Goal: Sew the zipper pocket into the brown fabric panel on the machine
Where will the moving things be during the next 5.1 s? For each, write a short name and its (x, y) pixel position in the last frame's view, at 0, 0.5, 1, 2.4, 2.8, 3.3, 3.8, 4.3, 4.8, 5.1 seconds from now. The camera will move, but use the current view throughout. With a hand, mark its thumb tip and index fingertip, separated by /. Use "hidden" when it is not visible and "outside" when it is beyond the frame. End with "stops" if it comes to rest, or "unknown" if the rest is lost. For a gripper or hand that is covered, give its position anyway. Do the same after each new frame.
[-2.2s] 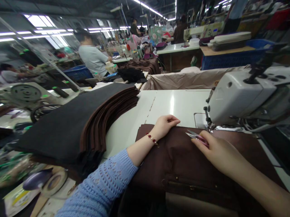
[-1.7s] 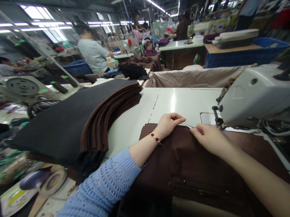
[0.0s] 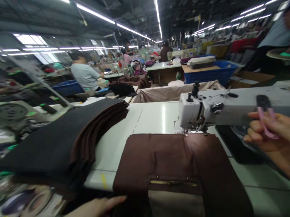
left hand: (119, 198)/(126, 190) (157, 140)/(152, 136) (157, 156)/(159, 155) (156, 158)/(159, 156) (151, 146)/(157, 139) (157, 146)/(160, 134) (159, 178)/(164, 160) (192, 202)/(192, 184) (188, 211)/(187, 185) (189, 209)/(191, 185)

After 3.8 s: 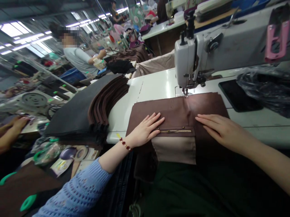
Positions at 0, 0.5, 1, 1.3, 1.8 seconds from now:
brown fabric panel with zipper pocket: (177, 119) (174, 120) (176, 120) (172, 119) (169, 120)
left hand: (160, 131)/(164, 119) (187, 142)/(188, 131) (184, 149)/(183, 133) (185, 148)/(186, 131) (183, 146)/(187, 133)
right hand: (206, 128)/(197, 119) (210, 132)/(193, 128) (200, 137)/(192, 130) outside outside

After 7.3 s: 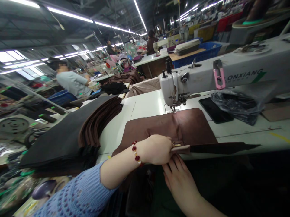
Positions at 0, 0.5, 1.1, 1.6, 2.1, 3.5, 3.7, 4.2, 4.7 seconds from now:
brown fabric panel with zipper pocket: (165, 129) (165, 135) (167, 134) (167, 135) (167, 136) (167, 139) (166, 137) (167, 137) (165, 135)
left hand: (171, 152)/(170, 155) (193, 195)/(176, 151) (156, 146)/(155, 134) (155, 146)/(154, 135) (189, 180)/(193, 167) (162, 173)/(173, 163) (150, 164)/(162, 157) (164, 161)/(168, 157) (178, 147)/(179, 144)
right hand: (169, 171)/(162, 159) (202, 170)/(188, 163) (193, 154)/(180, 150) (194, 142)/(184, 138) (185, 146)/(179, 145) (183, 139)/(180, 139) (183, 139)/(181, 139) (193, 144)/(181, 145) (191, 138)/(183, 136)

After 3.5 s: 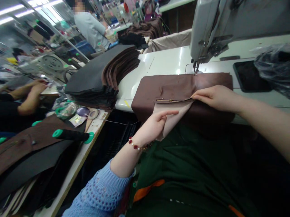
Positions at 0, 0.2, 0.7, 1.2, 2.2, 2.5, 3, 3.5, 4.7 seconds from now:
left hand: (166, 116)/(178, 113) (157, 110)/(169, 109) (170, 112)/(174, 111) (186, 106)/(188, 103) (186, 105)/(187, 104) (186, 104)/(187, 103) (186, 103)/(187, 102) (187, 102)/(187, 101) (189, 103)/(186, 101)
right hand: (194, 98)/(191, 100) (195, 98)/(192, 100) (203, 105)/(190, 104) (204, 98)/(195, 96) (197, 104)/(195, 107) (194, 105)/(192, 107) (199, 100)/(199, 100) (195, 102)/(192, 104) (192, 91)/(194, 95)

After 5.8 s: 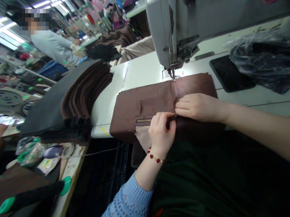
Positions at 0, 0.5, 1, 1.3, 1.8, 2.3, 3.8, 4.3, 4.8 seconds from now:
brown fabric panel with zipper pocket: (159, 105) (159, 106) (159, 106) (159, 105) (164, 113) (163, 110) (161, 106) stops
left hand: (170, 119)/(173, 118) (171, 123)/(177, 119) (171, 134)/(179, 123) (171, 133)/(180, 123) (166, 128)/(179, 123) (170, 133)/(180, 123) (175, 141)/(176, 128) (156, 111)/(150, 95) (148, 108)/(150, 96)
right hand: (179, 112)/(180, 114) (184, 117)/(181, 116) (196, 116)/(188, 112) (221, 125)/(220, 122) (225, 130)/(211, 140) (244, 104)/(243, 116) (194, 130)/(177, 122) stops

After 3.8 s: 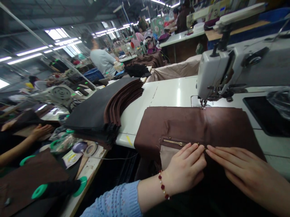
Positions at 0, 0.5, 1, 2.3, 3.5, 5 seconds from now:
brown fabric panel with zipper pocket: (190, 130) (189, 131) (191, 132) (197, 135) (190, 134) (193, 136)
left hand: (204, 173)/(206, 159) (183, 133)/(179, 117) (175, 128)/(179, 118) (208, 141)/(211, 143) (206, 129)/(206, 131) (207, 131)/(205, 126)

